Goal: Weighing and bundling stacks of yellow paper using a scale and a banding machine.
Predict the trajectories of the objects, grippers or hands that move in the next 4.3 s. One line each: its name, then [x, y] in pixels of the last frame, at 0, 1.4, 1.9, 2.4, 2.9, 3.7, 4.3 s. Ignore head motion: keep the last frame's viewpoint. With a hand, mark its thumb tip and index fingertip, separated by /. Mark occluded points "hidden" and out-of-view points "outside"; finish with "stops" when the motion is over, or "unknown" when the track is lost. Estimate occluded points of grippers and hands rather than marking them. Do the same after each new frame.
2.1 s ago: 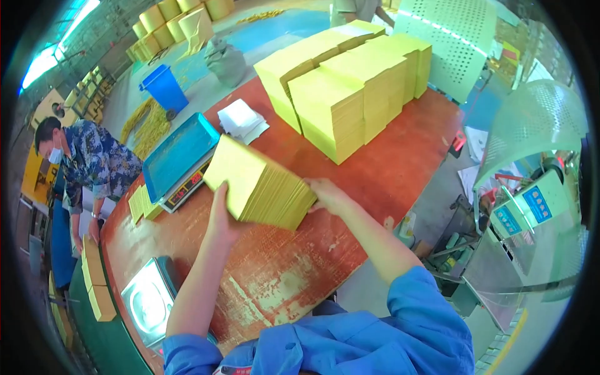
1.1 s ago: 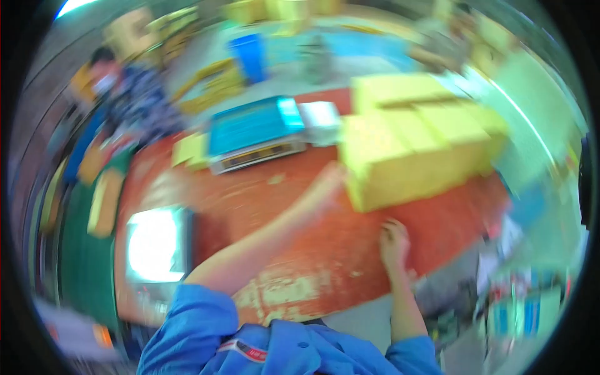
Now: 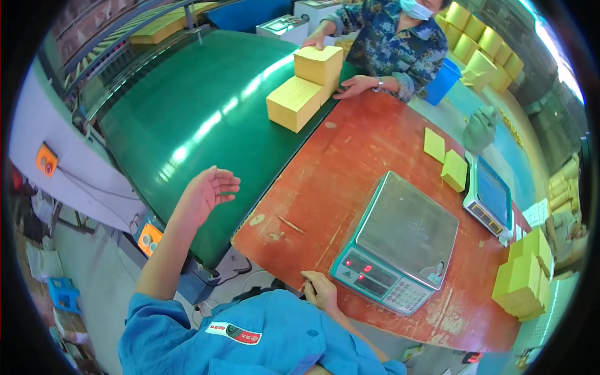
short stack of yellow paper: [294, 103] [297, 109] [297, 147] [287, 249] [321, 318] [477, 288] [487, 276]
left hand: [211, 167]/[229, 176] [277, 98]/[281, 103] [275, 131]/[273, 133] [253, 231]/[255, 225] [280, 321]/[286, 306] [461, 275]/[455, 263] [471, 289]/[471, 271]
right hand: [307, 282]/[305, 272] [300, 286]/[307, 273] [299, 279]/[302, 272] [280, 293]/[277, 283] [321, 319]/[305, 307] [457, 295]/[453, 285] [456, 294]/[459, 289]

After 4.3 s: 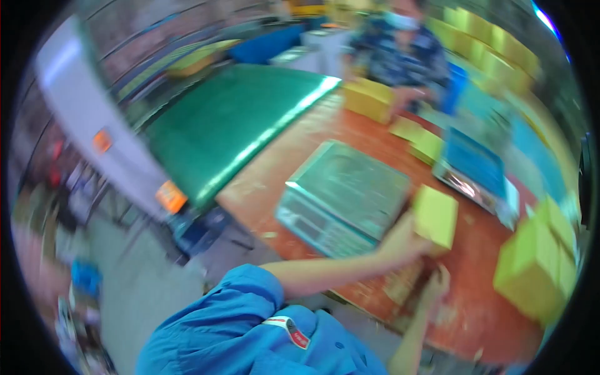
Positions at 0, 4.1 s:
right hand: [435, 268]/[437, 262] outside

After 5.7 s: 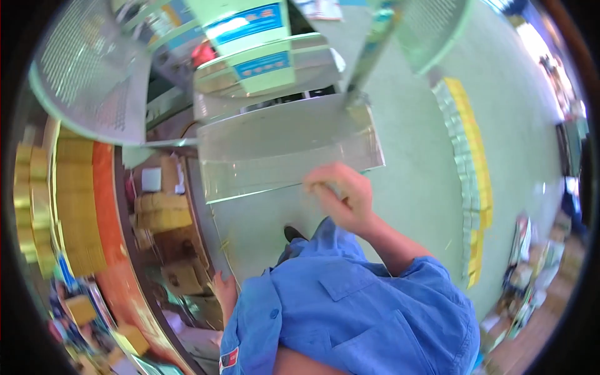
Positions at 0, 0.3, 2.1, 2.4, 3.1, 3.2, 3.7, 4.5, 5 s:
left hand: [231, 278]/[219, 272] [275, 205]/[265, 173] [228, 312]/[228, 312] [205, 329]/[209, 330] [172, 318]/[169, 318] [160, 313]/[158, 312] [160, 299]/[161, 306] [154, 297]/[157, 302] [155, 297]/[158, 302]
right hand: [320, 188]/[313, 179] [401, 172]/[404, 164] [274, 205]/[277, 202] [218, 215]/[217, 215] [219, 129]/[217, 134] [236, 120]/[234, 123] [148, 164]/[147, 166] [100, 139]/[99, 137] [90, 148]/[89, 146]

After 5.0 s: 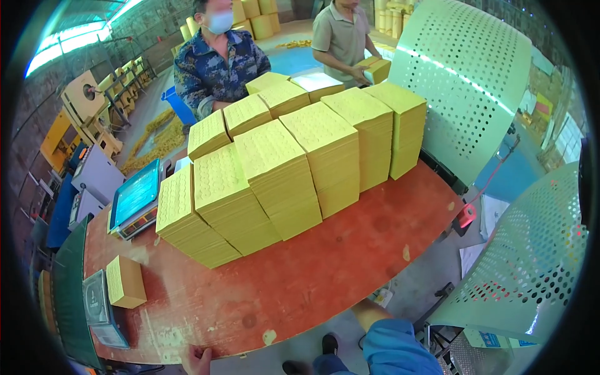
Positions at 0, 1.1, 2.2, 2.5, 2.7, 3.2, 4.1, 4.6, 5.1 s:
bunch of white paper sheets: hidden hidden hidden hidden hidden [365, 337] [237, 349] [201, 336] [198, 323]
left hand: [208, 350]/[204, 352] [196, 344]/[191, 352] [198, 346]/[193, 354] [197, 346]/[193, 353] [232, 356]/[227, 357] [367, 365]/[362, 341] [236, 348]/[247, 341] [191, 341]/[200, 331] [182, 321]/[190, 314]
right hand: [357, 158]/[359, 152] [369, 273]/[372, 266] [338, 279]/[338, 271] [347, 278]/[347, 270] [363, 277]/[363, 269] [367, 367]/[368, 361] [256, 361]/[254, 349] [215, 339]/[219, 334] [210, 321]/[218, 325]

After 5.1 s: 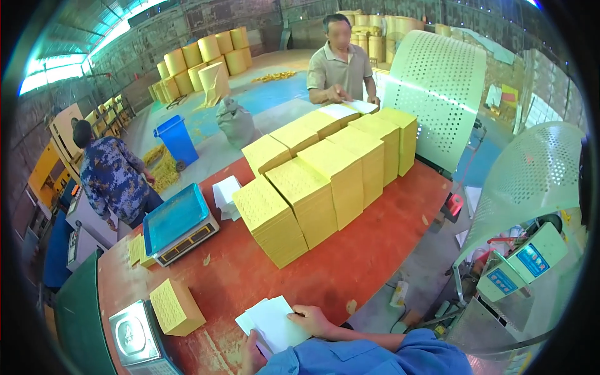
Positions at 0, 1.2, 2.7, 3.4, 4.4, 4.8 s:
bunch of white paper sheets: [272, 325] [155, 354] [136, 342] [136, 338] [140, 343] [140, 343]
white paper sheet: hidden [285, 303] [288, 295] [285, 297] [307, 290] [305, 292]
white paper sheet: hidden hidden hidden [148, 347] [236, 186] [251, 202]
left hand: [251, 330]/[256, 322] [143, 357]/[144, 352] [146, 343]/[148, 347] [139, 339]/[142, 344] [219, 200]/[217, 191] [237, 206]/[227, 196]
right hand: [289, 315]/[295, 318] [297, 292]/[304, 298] [300, 286]/[306, 293] [298, 288]/[304, 294] [319, 279]/[323, 281] [318, 284]/[318, 282]

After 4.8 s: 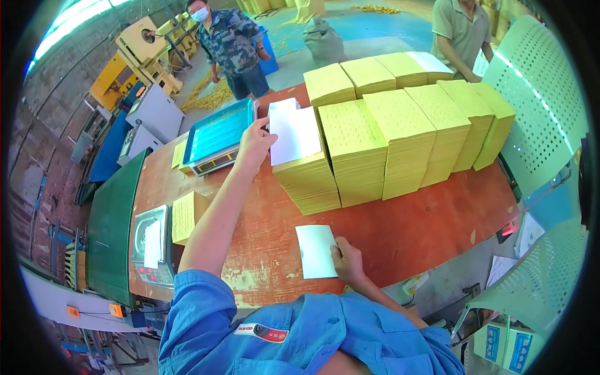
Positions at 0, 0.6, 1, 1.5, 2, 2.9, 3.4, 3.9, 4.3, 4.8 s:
tall stack of yellow paper: [306, 176] [306, 176] [306, 176] [306, 176] [307, 182] [278, 310] [269, 314] [265, 268] [278, 270] [278, 271]
white paper sheet: [317, 251] [314, 256] [315, 256] [312, 255] [314, 256] [337, 301] [304, 313] [311, 291] [337, 278] [330, 278]
white paper sheet: [295, 136] [294, 140] [303, 145] [297, 145] [304, 153] [265, 311] [257, 304] [230, 267] [228, 259] [226, 263]
left hand: [277, 138]/[271, 123] [273, 121]/[268, 110] [316, 121]/[299, 109] [304, 114]/[292, 103] [306, 126]/[301, 131] [289, 279]/[293, 269] [285, 280]/[293, 267] [246, 249]/[253, 239] [228, 243]/[239, 235] [223, 247]/[242, 247]
right hand: [333, 248]/[335, 246] [329, 253]/[331, 252] [331, 253]/[333, 253] [328, 252]/[331, 252] [330, 252]/[333, 251] [342, 306]/[336, 296] [312, 314]/[307, 306] [329, 290]/[324, 283] [337, 280]/[333, 271] [327, 279]/[326, 270]

